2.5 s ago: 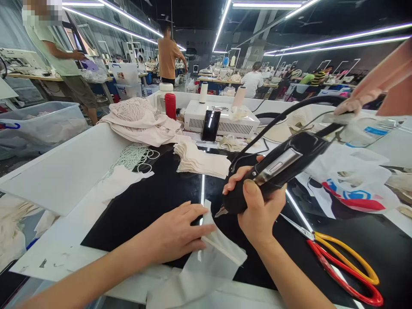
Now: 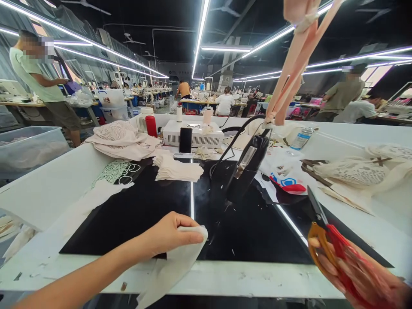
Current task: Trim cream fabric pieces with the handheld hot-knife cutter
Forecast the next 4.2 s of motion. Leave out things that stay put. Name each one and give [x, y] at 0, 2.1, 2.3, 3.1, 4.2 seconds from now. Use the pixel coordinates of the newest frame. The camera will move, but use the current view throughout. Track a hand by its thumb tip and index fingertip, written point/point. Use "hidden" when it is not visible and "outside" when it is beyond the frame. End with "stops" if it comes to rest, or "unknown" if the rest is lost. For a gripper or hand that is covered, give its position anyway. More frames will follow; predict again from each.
red and yellow scissors: hidden [275, 230] [270, 225] stops
cream fabric piece: [175, 264] [205, 265] [205, 258] [170, 221] [179, 170]
left hand: [209, 237]/[199, 241] [210, 272]/[206, 275] [209, 265]/[194, 274] [165, 192]/[159, 203] [130, 174]/[127, 176]

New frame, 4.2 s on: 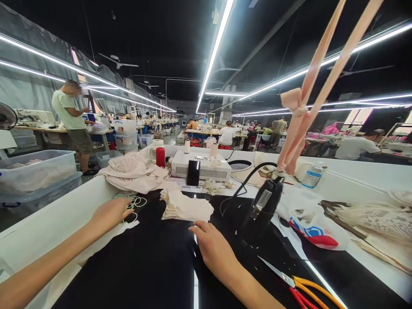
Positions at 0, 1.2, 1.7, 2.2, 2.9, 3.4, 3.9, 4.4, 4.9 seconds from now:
cream fabric piece: hidden [96, 243] [131, 254] outside outside outside [178, 245] [188, 283] [191, 289]
left hand: [138, 208]/[133, 209] [111, 218]/[100, 224] [125, 226]/[132, 217] [162, 256]/[161, 285] [171, 255]/[167, 288] [184, 281]/[163, 302] [153, 255]/[152, 260] [185, 286]/[197, 284] [194, 300]/[204, 291]
right hand: [206, 237]/[190, 228] [192, 283]/[179, 289] [166, 287]/[158, 277] unknown

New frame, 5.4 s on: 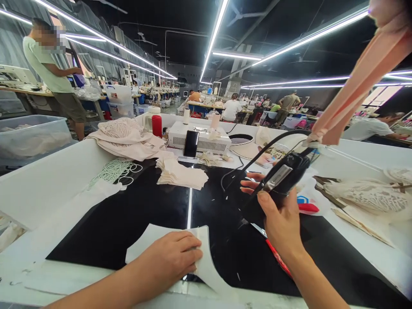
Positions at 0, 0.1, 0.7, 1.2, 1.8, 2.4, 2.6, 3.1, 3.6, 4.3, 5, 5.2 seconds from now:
black handheld hot-knife cutter: [278, 183] [269, 181] [239, 179] [236, 176] [239, 176] [239, 177] [238, 177] [236, 177] [234, 179] [236, 179] [261, 189] [259, 189]
cream fabric piece: [179, 249] [178, 251] [173, 251] [172, 252] [168, 252] [166, 251] [166, 252] [166, 252] [166, 253] [166, 251] [160, 235] [160, 234]
left hand: [193, 268]/[204, 257] [194, 268]/[204, 257] [200, 251]/[202, 248] [199, 253]/[202, 250] [196, 255]/[204, 250] [196, 253]/[204, 250] [195, 254]/[207, 249] [197, 256]/[206, 250] [199, 255]/[202, 248] [192, 246]/[200, 237] [207, 268]/[215, 251] [206, 261]/[216, 248]
right hand: [255, 190]/[263, 176] [244, 188]/[256, 180] [229, 187]/[239, 175] [233, 189]/[238, 176] [229, 191]/[235, 173] [227, 192]/[233, 175] [228, 191]/[234, 175] [228, 195]/[234, 176] [223, 193]/[232, 177] [229, 191]/[236, 176] [244, 202]/[251, 185] [240, 202]/[248, 186]

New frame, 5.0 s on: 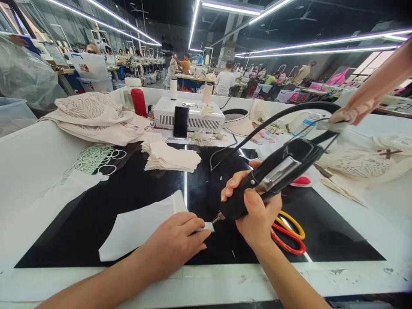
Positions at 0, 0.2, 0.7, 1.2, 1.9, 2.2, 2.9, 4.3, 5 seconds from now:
black handheld hot-knife cutter: [272, 176] [267, 176] [266, 178] [271, 178] [264, 176] [266, 175] [265, 175] [274, 184] [261, 176]
left hand: [202, 249]/[210, 233] [200, 243]/[211, 231] [194, 228]/[204, 226] [192, 226]/[203, 223] [194, 226]/[202, 222] [194, 226]/[204, 222] [193, 226]/[207, 222] [196, 228]/[199, 228] [193, 231]/[193, 233]
right hand: [241, 186]/[249, 166] [237, 187]/[245, 168] [236, 187]/[245, 166] [240, 187]/[249, 166] [237, 185]/[246, 166] [239, 185]/[247, 165] [238, 186]/[247, 166] [241, 195]/[251, 173] [232, 186]/[242, 168]

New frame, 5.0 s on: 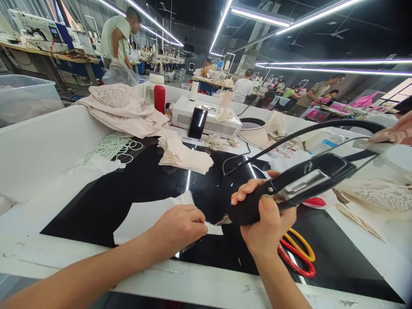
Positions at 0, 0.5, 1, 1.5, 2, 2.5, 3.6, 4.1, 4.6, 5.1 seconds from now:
black handheld hot-knife cutter: [293, 187] [278, 185] [287, 190] [288, 197] [298, 201] [298, 193] [271, 177] [271, 177] [270, 188] [273, 197]
cream fabric piece: [160, 218] [159, 217] [160, 216] [159, 217] [159, 216] [190, 216] [182, 239] [181, 240] [179, 242] [178, 252]
left hand: [202, 229]/[203, 231] [200, 230]/[202, 231] [199, 229]/[202, 231] [205, 232]/[205, 231] [202, 233]/[203, 234] [196, 213]/[198, 219] [218, 234]/[210, 218] [217, 235]/[211, 217] [217, 242]/[214, 213] [212, 240]/[218, 212]
right hand: [259, 191]/[270, 176] [243, 190]/[255, 177] [254, 192]/[268, 179] [252, 203]/[262, 184] [262, 204]/[274, 185] [261, 195]/[274, 178] [249, 179]/[251, 177] [248, 182]/[250, 180] [244, 192]/[247, 186] [239, 195]/[246, 182]

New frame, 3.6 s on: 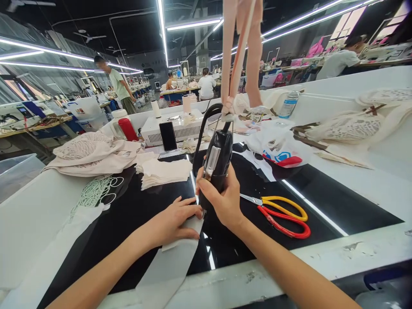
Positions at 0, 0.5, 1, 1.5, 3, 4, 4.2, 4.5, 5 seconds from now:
black handheld hot-knife cutter: [217, 167] [216, 168] [214, 179] [220, 186] [228, 188] [192, 163] [191, 164] [190, 165] [195, 169]
cream fabric piece: [174, 257] [173, 259] [171, 262] [174, 272] [172, 253] stops
left hand: [204, 238]/[200, 223] [203, 240]/[201, 222] [202, 246]/[203, 217] [199, 246]/[205, 214] [179, 223]/[187, 220] [176, 230]/[184, 222] stops
right hand: [197, 179]/[205, 173] [197, 181]/[205, 177] [192, 192]/[200, 184] [193, 196]/[199, 181] [206, 206]/[210, 183] [173, 176]/[187, 161] [173, 178]/[186, 162] [173, 179]/[186, 163] [177, 183]/[187, 167]

